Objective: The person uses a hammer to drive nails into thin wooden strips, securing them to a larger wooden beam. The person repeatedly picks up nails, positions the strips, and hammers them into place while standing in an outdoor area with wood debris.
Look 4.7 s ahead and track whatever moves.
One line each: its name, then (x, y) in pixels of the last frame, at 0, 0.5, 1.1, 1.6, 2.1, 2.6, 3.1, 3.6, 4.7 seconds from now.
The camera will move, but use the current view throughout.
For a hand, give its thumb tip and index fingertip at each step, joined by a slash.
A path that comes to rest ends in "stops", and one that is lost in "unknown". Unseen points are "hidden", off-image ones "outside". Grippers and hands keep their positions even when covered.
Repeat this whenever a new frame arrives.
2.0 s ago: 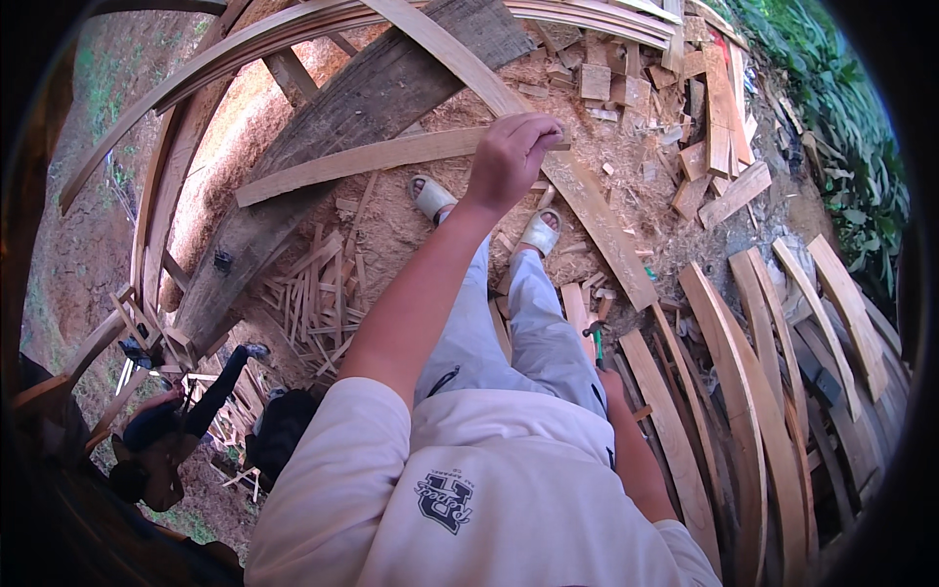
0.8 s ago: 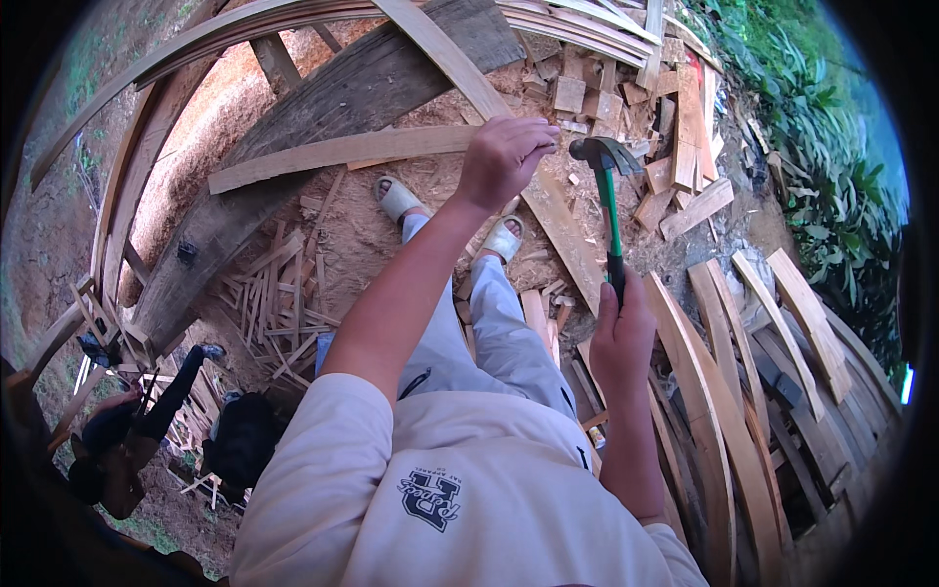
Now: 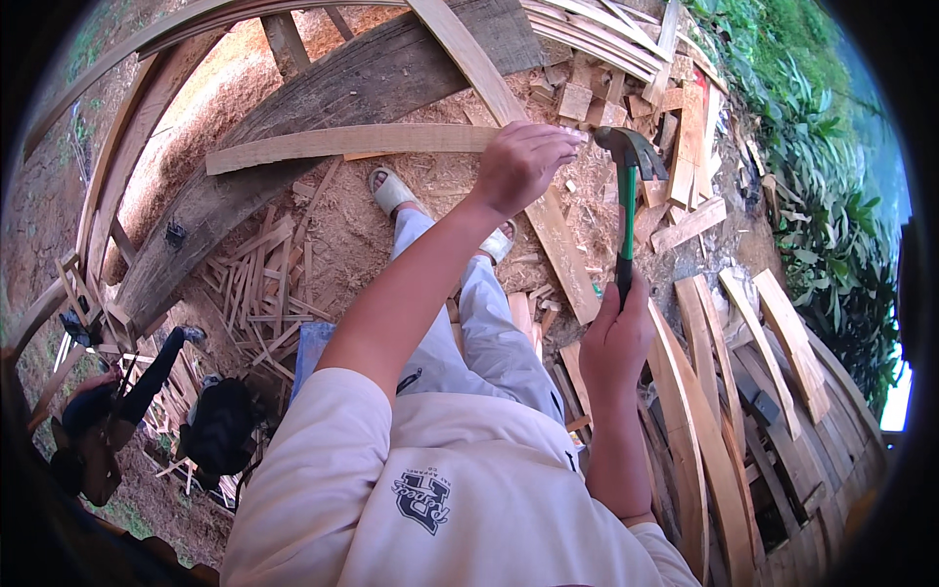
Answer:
green-handled claw hammer: (628, 191) (591, 194) (605, 213) (639, 196) (614, 199) (615, 195) (592, 184) (606, 183) (638, 194)
left hand: (570, 158)/(571, 150) (562, 149)/(564, 144) (555, 147)/(556, 141) (563, 152)/(564, 145) (571, 159)/(587, 130) (568, 148)/(577, 134) (568, 146)/(566, 138) stops
right hand: (609, 282)/(617, 267) (594, 279)/(605, 262) (591, 300)/(609, 280) (611, 289)/(623, 268) (599, 285)/(606, 270) (599, 280)/(605, 269) (591, 274)/(599, 264) (591, 272)/(599, 257) (599, 280)/(609, 267)

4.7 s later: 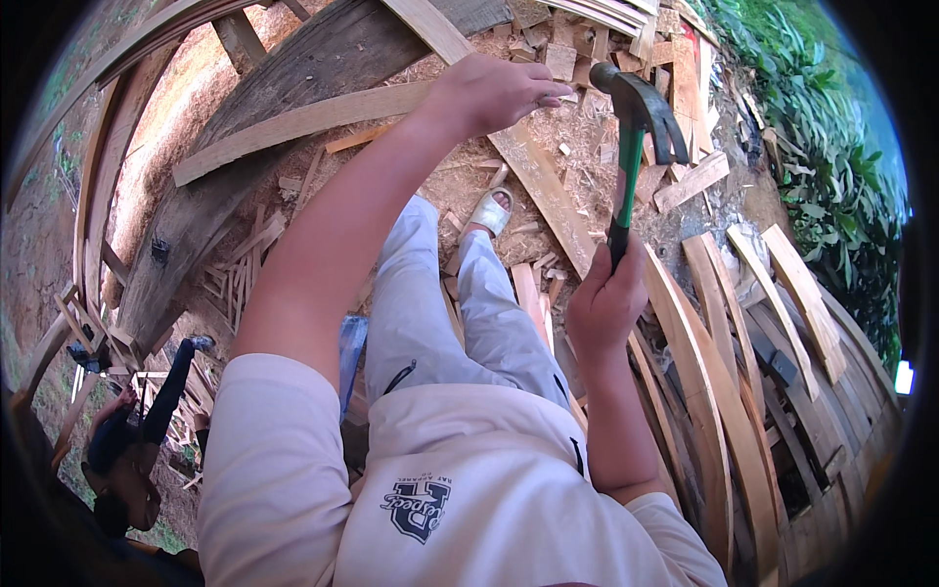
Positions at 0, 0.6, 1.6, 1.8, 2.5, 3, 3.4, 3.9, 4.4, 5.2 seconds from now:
green-handled claw hammer: (631, 147) (640, 146) (579, 139) (603, 146) (609, 137) (581, 134) (655, 142) (657, 148) (602, 128) (598, 122)
left hand: (544, 103)/(550, 95) (551, 104)/(560, 93) (545, 104)/(544, 93) (549, 100)/(554, 88) (551, 97)/(555, 86) (547, 100)/(545, 88) (549, 97)/(552, 81) (554, 94)/(552, 60) (553, 97)/(547, 68) (491, 92)/(476, 55)
right hand: (596, 245)/(607, 229) (592, 241)/(606, 225) (587, 235)/(598, 218) (586, 236)/(596, 218) (597, 235)/(608, 223) (588, 230)/(600, 213) (603, 232)/(617, 214) (600, 235)/(612, 223) (597, 223)/(606, 206) (596, 224)/(600, 209)

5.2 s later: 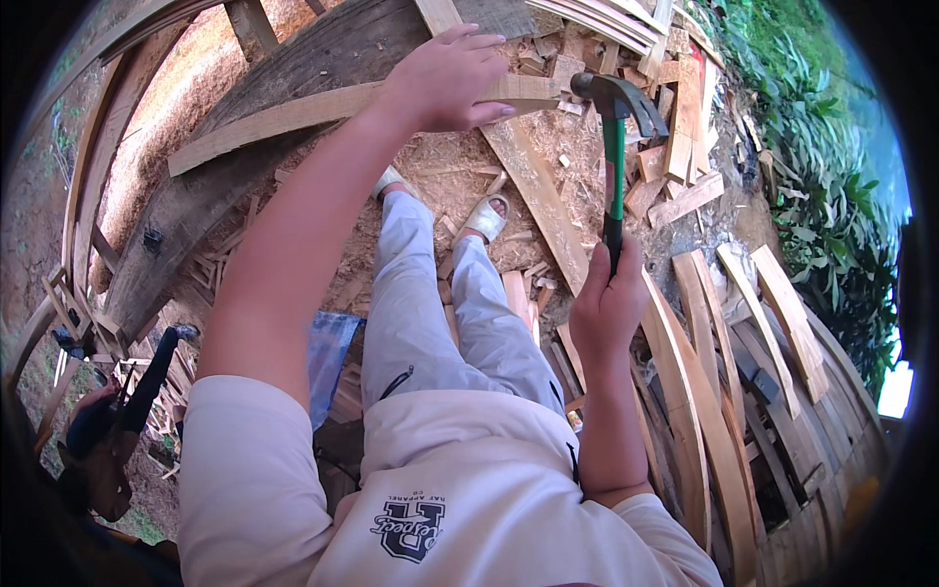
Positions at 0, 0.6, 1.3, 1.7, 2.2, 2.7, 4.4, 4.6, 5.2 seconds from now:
green-handled claw hammer: (613, 147) (642, 130) (710, 166) (587, 126) (749, 207) (621, 113) (573, 131) (739, 125) (607, 302)
partly built wooden frame: (359, 100) (359, 94) (357, 92) (358, 92) (353, 92) (353, 96) (357, 93) (353, 94) (360, 122)
left hand: (507, 104)/(496, 64) (511, 93)/(498, 58) (513, 93)/(493, 61) (512, 94)/(491, 63) (515, 97)/(493, 66) (512, 89)/(490, 59) (512, 89)/(494, 60) (509, 91)/(489, 62) (478, 139)/(487, 102)
right hand: (602, 246)/(607, 232) (612, 233)/(618, 223) (614, 233)/(623, 221) (590, 216)/(597, 216) (615, 224)/(624, 220) (605, 210)/(610, 210) (571, 203)/(579, 214) (642, 210)/(641, 215) (590, 345)/(593, 351)

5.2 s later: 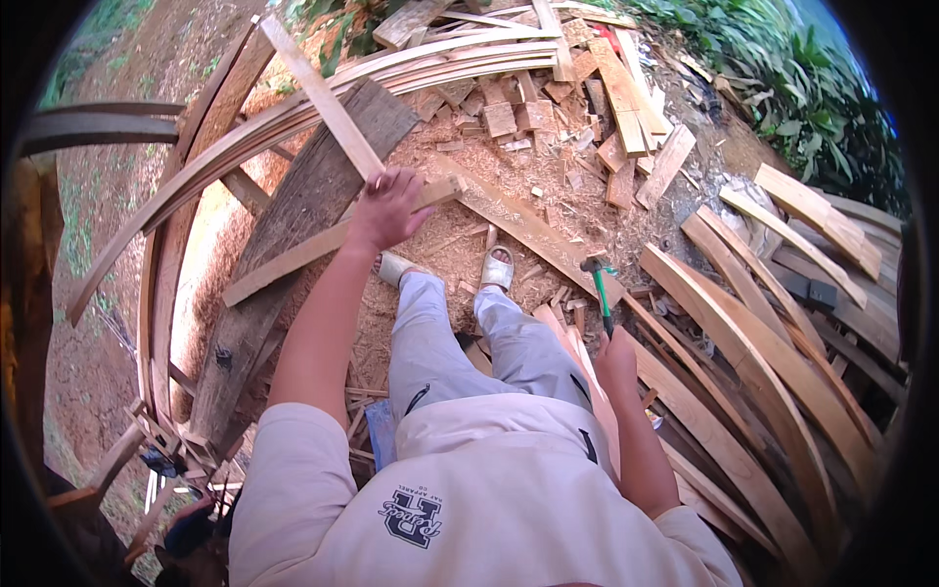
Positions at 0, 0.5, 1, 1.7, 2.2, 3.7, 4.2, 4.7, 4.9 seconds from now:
green-handled claw hammer: (602, 291) (573, 361) (569, 335) (616, 302) (626, 196) (646, 173) (619, 241) (655, 274) (664, 253)
partly built wooden frame: (340, 235) (368, 232) (341, 237) (371, 269) (407, 326) (440, 315) (508, 279) (581, 257) (599, 238)
left hand: (426, 212)/(419, 183) (410, 236)/(404, 207) (341, 261)/(334, 233) (416, 259)/(412, 242) (485, 289)/(469, 274) (513, 302)/(502, 283) (582, 310)/(587, 305) (606, 315)/(622, 304) (614, 287)/(640, 247)
right hand: (602, 335)/(609, 339) (567, 380)/(565, 389) (564, 358)/(562, 369) (607, 323)/(608, 335) (616, 216)/(614, 221) (612, 205)/(622, 215) (628, 294)/(642, 272) (655, 336)/(662, 310) (642, 309)/(656, 286)

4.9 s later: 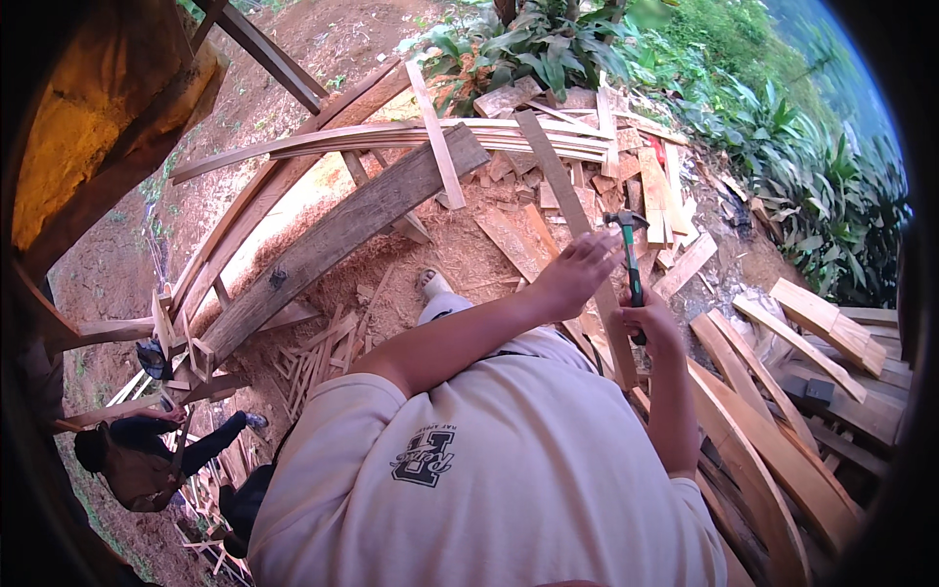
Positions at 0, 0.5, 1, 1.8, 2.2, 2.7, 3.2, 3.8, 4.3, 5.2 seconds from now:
green-handled claw hammer: (631, 260) (603, 204) (370, 175) (364, 207) stops
partly built wooden frame: (584, 242) (563, 201) (527, 223) (448, 290) (423, 299) (431, 282) (423, 207) (435, 241) (424, 252) (441, 271)
light wooden strip: (436, 134) (436, 134) (436, 134) (435, 109) (460, 122) (662, 86) (620, 215) (576, 280) (554, 261) (541, 241)
left hand: (593, 286)/(612, 251) (577, 221)/(554, 207) (523, 254)/(522, 239) (475, 284)/(476, 274) (440, 300)/(434, 293) (393, 305)/(384, 288) (376, 273)/(367, 248) (399, 269)/(395, 245) (391, 265)/(396, 249) (404, 282)/(409, 268)
right hand: (616, 312)/(629, 297) (579, 238)/(588, 246) (402, 189)/(411, 183) (453, 167)/(471, 146) (472, 159)/(490, 158) (636, 131)/(643, 102) (602, 213)/(608, 205) (576, 280)/(582, 279) (559, 270)/(568, 262) (536, 262)/(546, 244)

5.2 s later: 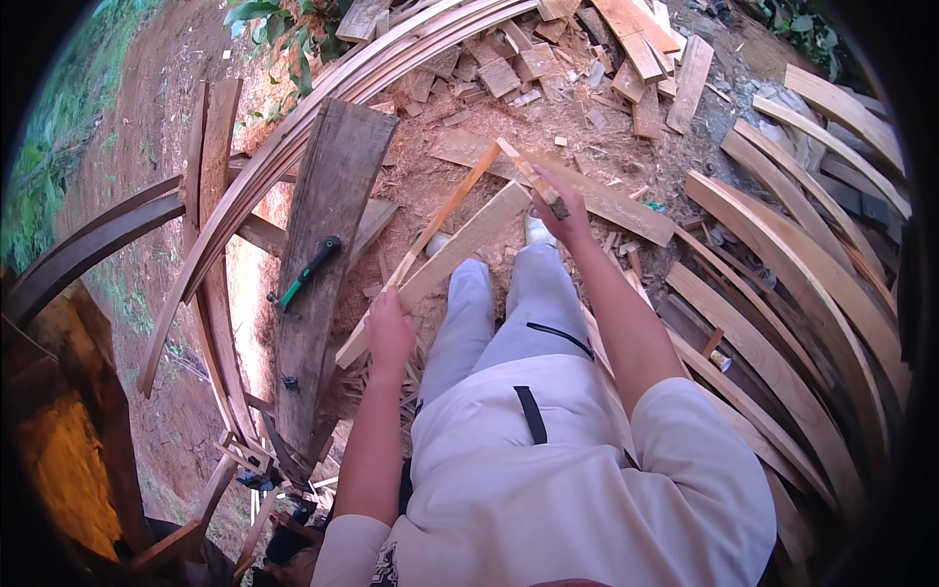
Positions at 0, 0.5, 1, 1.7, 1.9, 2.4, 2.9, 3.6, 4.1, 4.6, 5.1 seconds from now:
partly built wooden frame: (433, 271) (440, 258) (438, 247) (459, 231) (452, 228) (425, 218) (425, 232) (431, 239) (435, 232) (426, 244) (415, 233)
light wooden strip: (531, 176) (524, 163) (522, 146) (521, 153) (509, 148) (469, 138) (468, 154) (500, 156) (503, 156) (463, 166) (466, 160)
left hand: (403, 313)/(397, 295) (411, 300)/(408, 278) (410, 296)/(400, 270) (522, 191)/(503, 161) (503, 185)/(478, 171) (464, 173)/(433, 165) (465, 190)/(437, 184) (498, 192)/(472, 177) (502, 182)/(477, 171) (469, 198)/(439, 198) (460, 194)/(428, 192)
right hand: (536, 195)/(536, 166) (527, 189)/(526, 155) (510, 172)/(510, 150) (502, 181)/(506, 150) (485, 174)/(491, 152) (453, 174)/(448, 144) (457, 186)/(448, 157) (486, 184)/(485, 155) (488, 181)/(492, 157) (450, 197)/(447, 168) (446, 194)/(451, 166)

